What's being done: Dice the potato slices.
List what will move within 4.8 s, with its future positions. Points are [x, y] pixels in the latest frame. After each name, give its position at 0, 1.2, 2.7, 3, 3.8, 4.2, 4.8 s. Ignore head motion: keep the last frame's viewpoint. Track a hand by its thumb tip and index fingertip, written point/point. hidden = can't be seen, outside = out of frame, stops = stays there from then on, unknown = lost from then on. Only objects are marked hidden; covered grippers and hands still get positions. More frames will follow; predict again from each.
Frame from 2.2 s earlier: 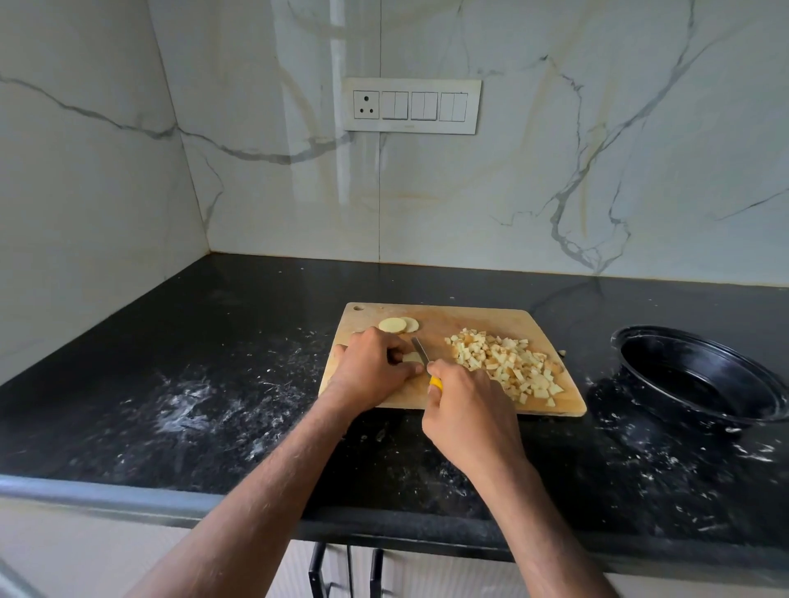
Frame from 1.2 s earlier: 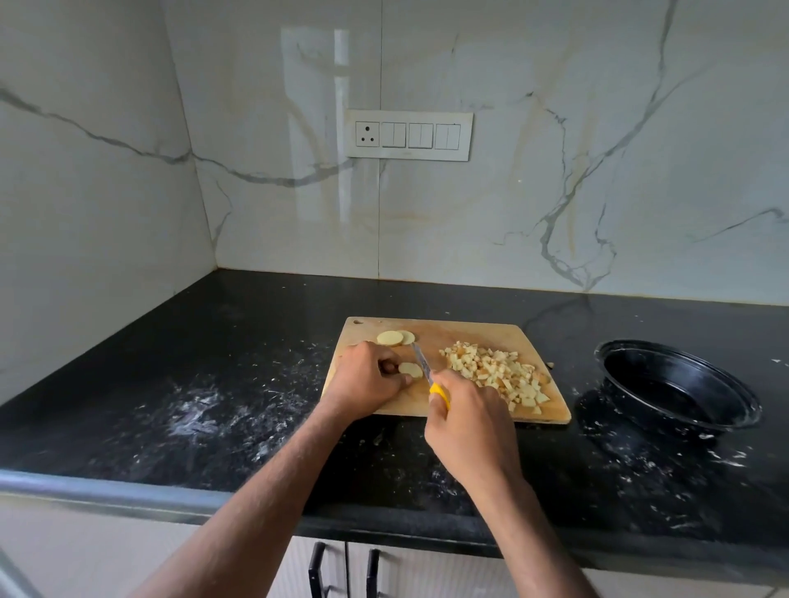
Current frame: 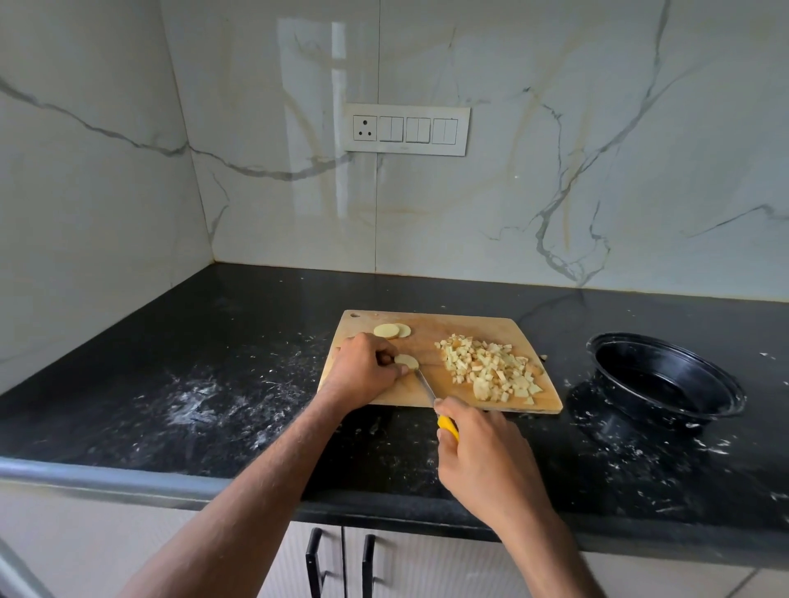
yellow-handled knife: [435, 402] [419, 378] [415, 377] [414, 378] [444, 382] [451, 377] [442, 384]
left hand: [407, 363]/[400, 356] [406, 366]/[398, 358] [395, 366]/[397, 358] [396, 365]/[398, 355] [403, 363]/[397, 364] [418, 357]/[396, 353] [414, 367]/[419, 350]
right hand: [434, 422]/[431, 396] [423, 385]/[430, 401] [418, 386]/[424, 405] [415, 385]/[422, 403] [453, 394]/[470, 429] [455, 391]/[464, 416] [446, 389]/[455, 409]

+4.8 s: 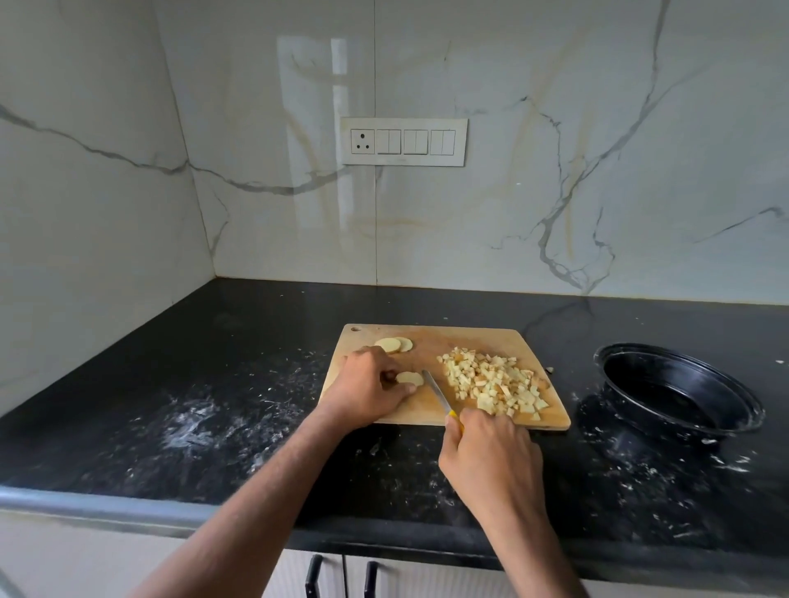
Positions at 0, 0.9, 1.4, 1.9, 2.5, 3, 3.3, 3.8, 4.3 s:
yellow-handled knife: [444, 402] [422, 383] [432, 400] [437, 391] [415, 384] [432, 402] [438, 396] [415, 387] [417, 397]
left hand: [416, 384]/[420, 366] [414, 381]/[411, 368] [412, 381]/[404, 372] [408, 384]/[408, 373] [404, 382]/[400, 375] [404, 381]/[400, 374] [407, 382]/[400, 374] [400, 380]/[398, 379] [401, 379]/[397, 372]
right hand: [448, 407]/[458, 428] [424, 387]/[436, 402] [434, 409]/[442, 421] [443, 397]/[449, 408] [420, 389]/[426, 401] [436, 408]/[443, 418] [442, 401]/[448, 413] [420, 388]/[429, 405] [420, 406]/[428, 421]

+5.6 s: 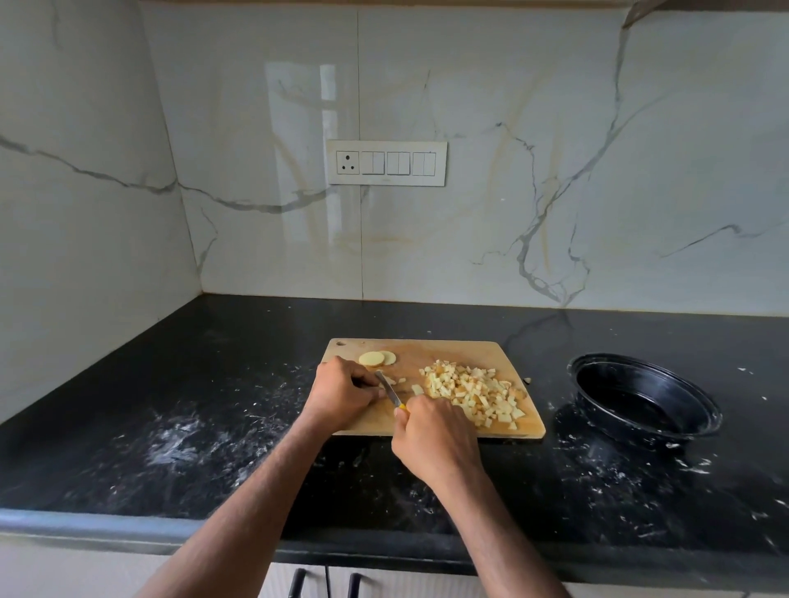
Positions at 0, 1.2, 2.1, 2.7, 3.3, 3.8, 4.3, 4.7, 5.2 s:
yellow-handled knife: [393, 396] [387, 409] [418, 395] [417, 391] [417, 393] [412, 392] [401, 395] [401, 394] [402, 401]
round potato slice: [371, 359] [371, 359] [371, 359] [372, 358] [389, 378] [386, 389] stops
left hand: [380, 393]/[380, 385] [354, 370]/[364, 373] [361, 368]/[365, 373] [370, 358]/[371, 341] [379, 381]/[397, 372] [394, 392]/[404, 377] [391, 393]/[385, 384] [389, 394]/[386, 384] [386, 397]/[401, 382]
right hand: [398, 401]/[407, 417] [392, 415]/[402, 432] [420, 399]/[431, 414] [418, 395]/[429, 412] [419, 395]/[429, 413] [415, 398]/[426, 417] [407, 398]/[417, 414] [403, 402]/[414, 421] [401, 401]/[410, 417]

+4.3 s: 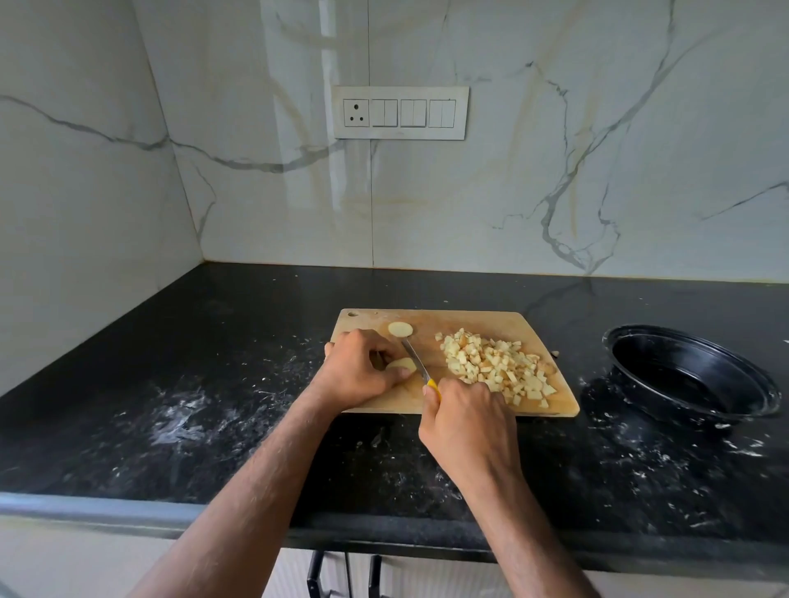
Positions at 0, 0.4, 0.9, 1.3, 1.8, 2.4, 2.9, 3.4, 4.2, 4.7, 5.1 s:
yellow-handled knife: [423, 371] [422, 370] [424, 378] [434, 391] [433, 368] [419, 374] [427, 388] [437, 382] [417, 376] [438, 405] [430, 378]
left hand: [410, 368]/[403, 359] [407, 369]/[403, 358] [404, 372]/[420, 356] [408, 370]/[421, 357] [404, 369]/[400, 332] [403, 368]/[411, 333] [405, 368]/[418, 354] [402, 370]/[400, 332] [402, 370]/[395, 333] [402, 370]/[404, 342] [404, 372]/[391, 336]
right hand: [429, 375]/[440, 392] [425, 378]/[437, 399] [422, 377]/[432, 394] [438, 397]/[451, 419] [440, 378]/[457, 415] [422, 379]/[434, 397] [424, 394]/[436, 411] [445, 395]/[468, 431] [421, 380]/[434, 401] [444, 410]/[467, 442] [437, 390]/[457, 425]

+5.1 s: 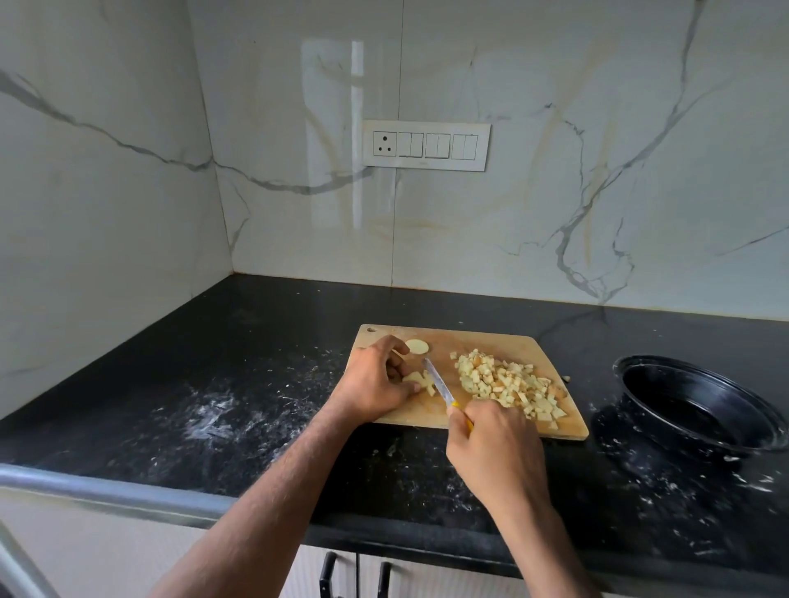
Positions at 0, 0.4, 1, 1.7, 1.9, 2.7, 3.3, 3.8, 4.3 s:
yellow-handled knife: [445, 393] [435, 398] [438, 407] [458, 387] [460, 390] [462, 393] [460, 395] [464, 394] [445, 387]
left hand: [419, 387]/[409, 352] [419, 385]/[408, 352] [417, 383]/[429, 371] [396, 371]/[410, 349] [440, 392]/[419, 360] [449, 378]/[431, 355] [432, 377]/[414, 373] [436, 382]/[439, 367] [433, 379]/[428, 374]
right hand: [451, 405]/[469, 439] [439, 408]/[455, 435] [436, 414]/[448, 432] [465, 404]/[483, 435] [465, 405]/[481, 432] [467, 404]/[489, 438] [462, 404]/[480, 433] [466, 404]/[478, 428] [446, 393]/[459, 415]

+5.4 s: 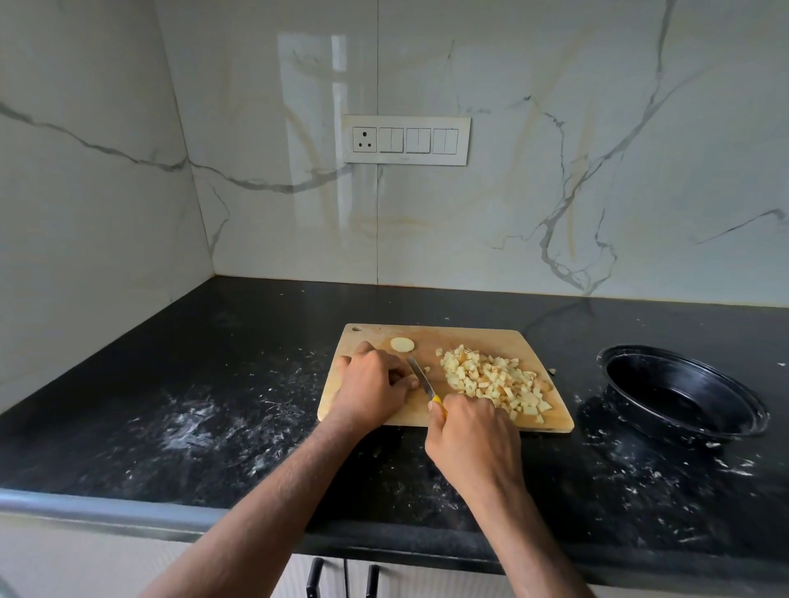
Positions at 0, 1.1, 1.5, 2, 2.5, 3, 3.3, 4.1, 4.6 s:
yellow-handled knife: [428, 387] [424, 391] [435, 410] [420, 390] [426, 405] [423, 403] [441, 390] [431, 394] [418, 387]
round potato slice: [412, 380] [408, 379] [411, 376] [407, 377] [410, 375] [405, 375] [392, 366] [395, 375] [401, 377]
left hand: [414, 374]/[409, 372] [406, 373]/[406, 368] [406, 373]/[404, 371] [402, 372]/[404, 369] [404, 369]/[404, 368] [395, 367]/[398, 369] [379, 360]/[375, 354] [400, 377]/[390, 372] [405, 375]/[397, 370]
right hand: [430, 395]/[442, 415] [427, 400]/[440, 422] [442, 417]/[456, 444] [423, 399]/[437, 423] [430, 414]/[444, 436] [429, 414]/[448, 442] [444, 399]/[456, 424] [443, 399]/[459, 427] [424, 391]/[434, 415]

